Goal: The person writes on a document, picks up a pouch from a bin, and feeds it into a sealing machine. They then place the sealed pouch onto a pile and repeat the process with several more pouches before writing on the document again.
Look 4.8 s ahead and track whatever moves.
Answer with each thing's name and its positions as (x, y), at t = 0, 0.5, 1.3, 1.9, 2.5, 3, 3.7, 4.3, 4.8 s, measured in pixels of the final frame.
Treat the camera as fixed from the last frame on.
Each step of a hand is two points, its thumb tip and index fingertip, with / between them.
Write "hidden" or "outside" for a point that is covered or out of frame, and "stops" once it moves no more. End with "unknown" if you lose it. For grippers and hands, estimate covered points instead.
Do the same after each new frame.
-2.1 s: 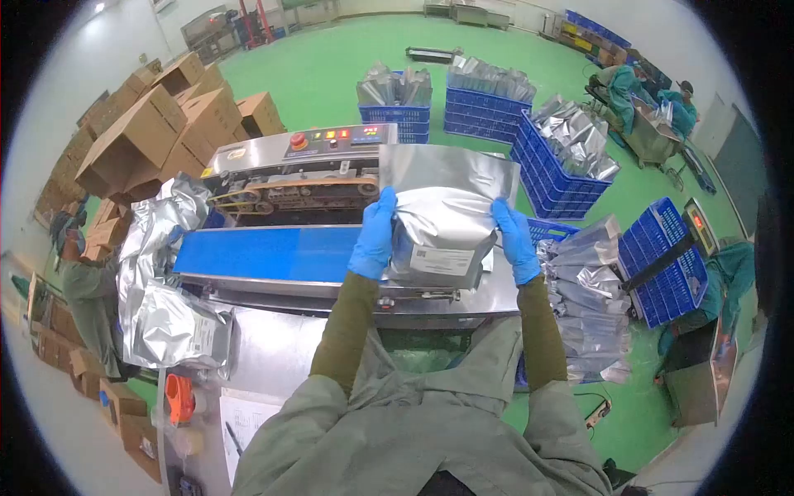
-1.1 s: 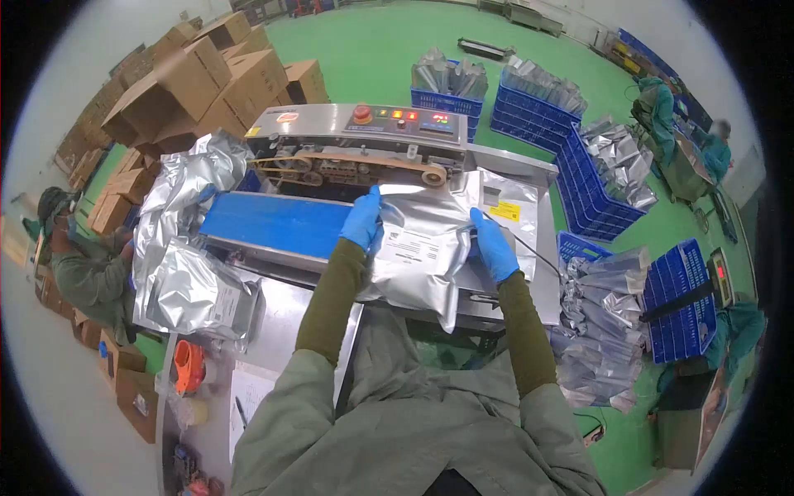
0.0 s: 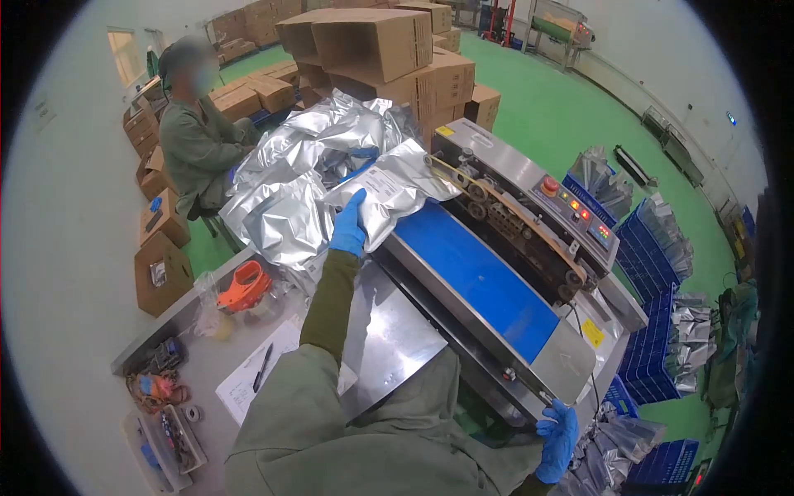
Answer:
silver foil pouch: (387, 190) (327, 65) hidden hidden hidden hidden hidden hidden hidden
silver foil pouch: hidden hidden (562, 493) (627, 442) (625, 331) (617, 341) (562, 351) (503, 291) (432, 223)
left hand: (364, 193)/(364, 191) (300, 70)/(282, 76) (426, 247)/(413, 219) (570, 363)/(576, 355) (613, 302)/(604, 312) (614, 314)/(603, 319) (564, 300)/(560, 325) (423, 256)/(407, 251) (400, 226)/(402, 224)
right hand: (573, 409)/(556, 404) (558, 401)/(544, 398) outside (661, 434)/(658, 438) (678, 371)/(681, 361) (655, 363)/(646, 354) (611, 350)/(597, 359) (596, 377)/(577, 374) (580, 400)/(563, 395)

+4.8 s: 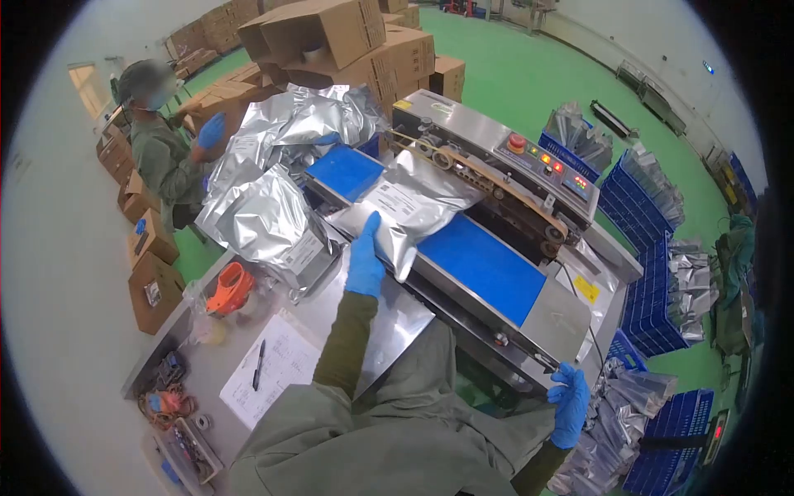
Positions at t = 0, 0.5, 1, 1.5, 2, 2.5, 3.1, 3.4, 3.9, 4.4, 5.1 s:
silver foil pouch: (407, 208) (350, 166) (269, 69) hidden hidden hidden hidden hidden hidden hidden hidden
silver foil pouch: hidden hidden hidden hidden (569, 462) (679, 381) (618, 292) (616, 292) (569, 322) (532, 291) (412, 208)
left hand: (375, 217)/(378, 214) (316, 172)/(318, 179) (259, 74)/(229, 79) (329, 172)/(318, 150) (426, 206)/(422, 220) (620, 368)/(637, 336) (595, 267)/(596, 260) (603, 291)/(598, 287) (556, 270)/(555, 281) (513, 222)/(508, 241) (387, 225)/(391, 219)
right hand: (580, 372)/(562, 368) (580, 383)/(563, 377) (569, 378)/(554, 375) (568, 405)/(559, 413) (585, 468)/(583, 473) (715, 395)/(703, 406) (644, 318)/(642, 315) (641, 310)/(635, 303) (618, 327)/(607, 325) (587, 289)/(575, 298) (587, 359)/(570, 355)

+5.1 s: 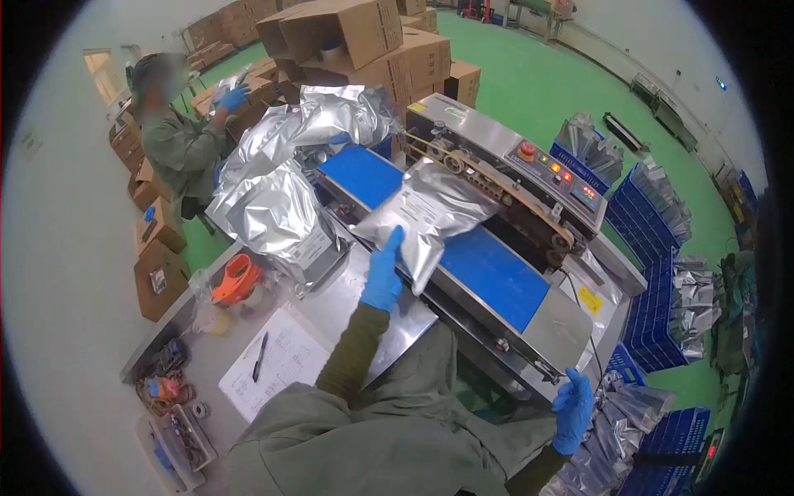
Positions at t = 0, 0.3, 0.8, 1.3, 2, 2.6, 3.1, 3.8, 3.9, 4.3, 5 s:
silver foil pouch: (424, 217) (385, 183) (328, 125) hidden hidden hidden hidden hidden hidden hidden hidden
silver foil pouch: hidden hidden hidden hidden (553, 482) (676, 367) (623, 307) (581, 326) (566, 329) (534, 297) (427, 213)
left hand: (399, 232)/(402, 227) (360, 196)/(364, 193) (325, 129)/(293, 127) (265, 118)/(257, 104) (439, 217)/(438, 213) (649, 342)/(659, 312) (602, 266)/(602, 269) (567, 272)/(570, 284) (551, 273)/(554, 283) (518, 234)/(510, 257) (395, 223)/(402, 222)
right hand: (588, 378)/(571, 372) (595, 399)/(581, 392) (591, 406)/(580, 398) (579, 423)/(573, 414) (570, 490)/(565, 495) (723, 394)/(710, 398) (644, 338)/(644, 333) (630, 330)/(618, 334) (618, 332)/(607, 337) (590, 300)/(576, 311) (577, 383)/(577, 400)

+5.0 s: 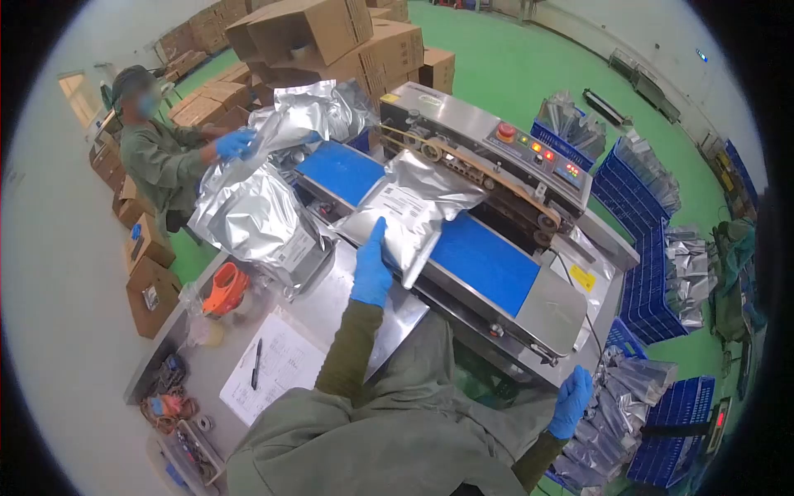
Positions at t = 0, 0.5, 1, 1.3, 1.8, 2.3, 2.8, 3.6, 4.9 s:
silver foil pouch: (412, 211) (342, 162) (242, 50) hidden hidden hidden hidden hidden hidden
silver foil pouch: (263, 223) (263, 223) (263, 223) (263, 223) (254, 220) (258, 180) hidden hidden hidden
silver foil pouch: hidden hidden hidden hidden hidden (206, 227) (206, 227) (236, 211) hidden
left hand: (380, 224)/(387, 222) (313, 178)/(314, 175) (226, 96)/(212, 79) (267, 149)/(251, 138) (292, 262)/(264, 255) (254, 191)/(250, 209) (222, 179)/(193, 198) (204, 153)/(206, 147) unknown
right hand: (579, 368)/(580, 385) (578, 381)/(574, 398) (567, 382)/(562, 395) (571, 400)/(560, 412) (577, 412)/(568, 424) (564, 402)/(554, 414) (553, 406)/(542, 417) (554, 387)/(544, 396) unknown

